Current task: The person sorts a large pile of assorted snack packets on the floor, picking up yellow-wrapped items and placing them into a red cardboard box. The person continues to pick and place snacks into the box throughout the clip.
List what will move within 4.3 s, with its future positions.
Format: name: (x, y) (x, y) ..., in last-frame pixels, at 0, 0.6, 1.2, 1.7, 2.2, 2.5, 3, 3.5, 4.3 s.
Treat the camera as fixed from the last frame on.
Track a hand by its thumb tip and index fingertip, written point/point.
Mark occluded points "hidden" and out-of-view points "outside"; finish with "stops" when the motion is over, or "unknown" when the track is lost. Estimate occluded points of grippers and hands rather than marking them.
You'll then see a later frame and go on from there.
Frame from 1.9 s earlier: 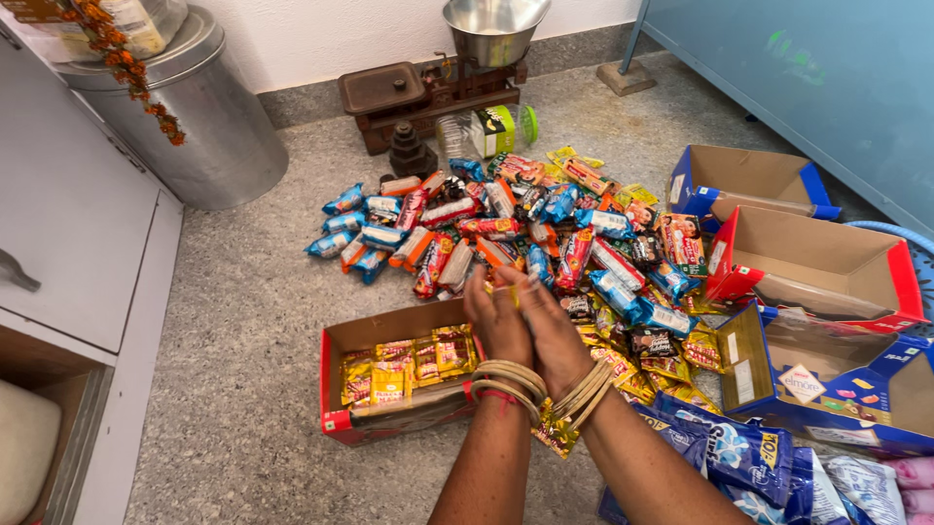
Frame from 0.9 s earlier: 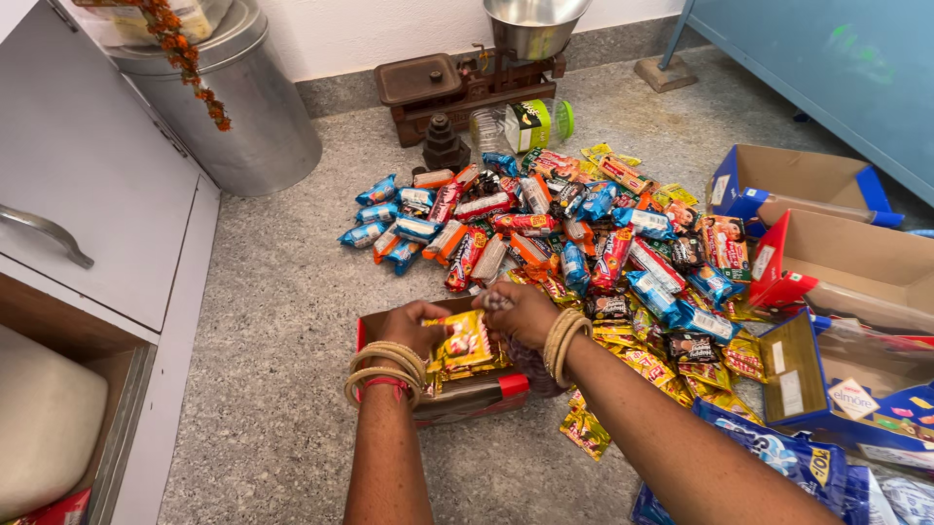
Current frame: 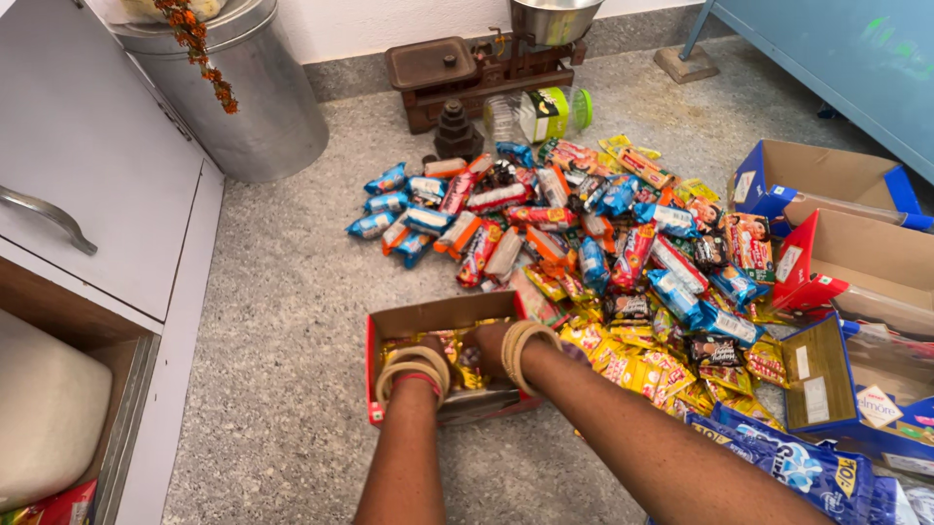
dark purple checked cloth: (569, 354) (566, 352) (472, 352) (626, 356) (661, 398) (657, 392) hidden hidden (630, 342)
yellow snack packet: hidden hidden hidden hidden (608, 372) (596, 342) hidden hidden (613, 256)
left hand: (440, 370)/(436, 359) (439, 367)/(437, 357) (446, 357)/(444, 348) (571, 312)/(562, 300) (619, 407)/(599, 377) (612, 364)/(596, 358) (619, 263)/(629, 255) (616, 254)/(625, 237) (595, 245)/(602, 239)
right hand: (481, 366)/(464, 348) (486, 363)/(472, 350) (483, 353)/(467, 346) (588, 321)/(571, 309) (633, 350)/(626, 337) (626, 342)/(618, 325) (642, 247)/(619, 235) (637, 244)/(612, 240) (649, 248)/(627, 238)

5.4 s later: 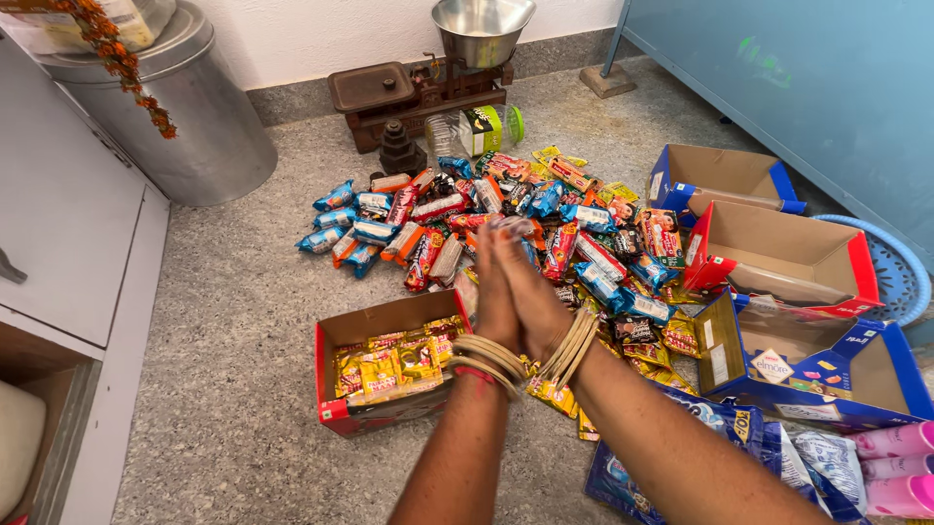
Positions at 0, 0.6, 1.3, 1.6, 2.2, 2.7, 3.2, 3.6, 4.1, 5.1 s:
dark purple checked cloth: (514, 233) (508, 324) (498, 359) (491, 363) (492, 394) (491, 401) (494, 400) (535, 351) (599, 376) (568, 272)
yellow snack packet: hidden (492, 273) (452, 309) (438, 328) (426, 350) (438, 347) (450, 343) stops
yellow snack packet: hidden hidden hidden hidden hidden hidden hidden hidden (540, 333) (558, 297)
left hand: (490, 242)/(497, 222) (479, 248)/(481, 245) (446, 291)/(441, 283) (423, 295)/(424, 295) (430, 346)/(432, 342) (423, 351)/(419, 347) (418, 337)/(419, 333) (475, 301)/(476, 295) (563, 354)/(548, 340) (572, 299)/(581, 292)
right hand: (510, 236)/(485, 230) (497, 257)/(497, 248) (466, 300)/(466, 282) (451, 315)/(451, 295) (451, 351)/(447, 342) (442, 358)/(446, 344) (438, 348)/(429, 337) (490, 308)/(487, 291) (578, 334)/(587, 319) (580, 272)/(562, 268)

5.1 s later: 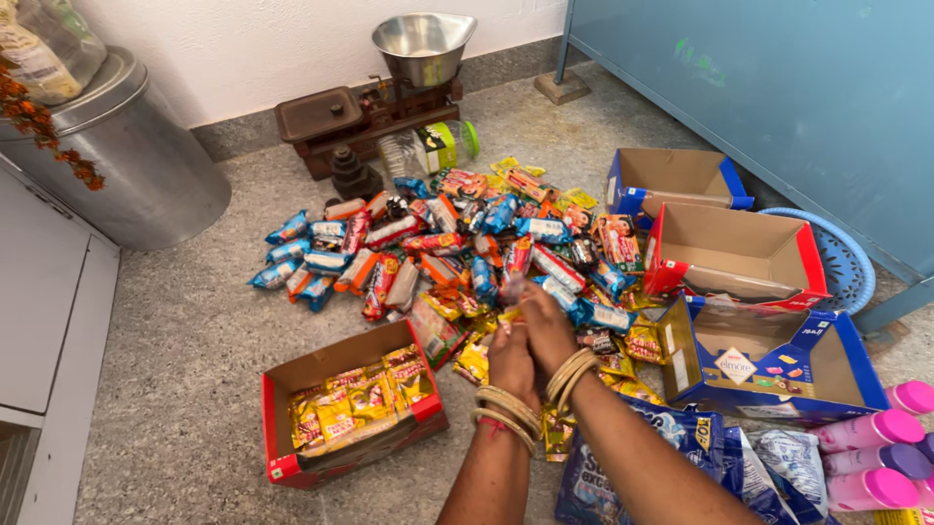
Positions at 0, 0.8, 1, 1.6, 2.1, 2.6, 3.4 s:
dark purple checked cloth: (515, 295) (456, 292) (458, 288) (500, 377) (501, 353) (454, 309) (402, 388)
yellow snack packet: (508, 321) hidden hidden (488, 328) (474, 324) (446, 330) (343, 362)
left hand: (521, 322)/(530, 314) (436, 285)/(465, 291) (456, 298)/(481, 295) (468, 324)/(476, 312) (464, 326)/(450, 304) (455, 332)/(446, 293) (345, 371)/(335, 349)
right hand: (526, 295)/(511, 291) (457, 304)/(441, 287) (476, 295)/(453, 291) (496, 289)/(483, 289) (491, 288)/(491, 283) (451, 309)/(438, 306) (367, 368)/(356, 348)

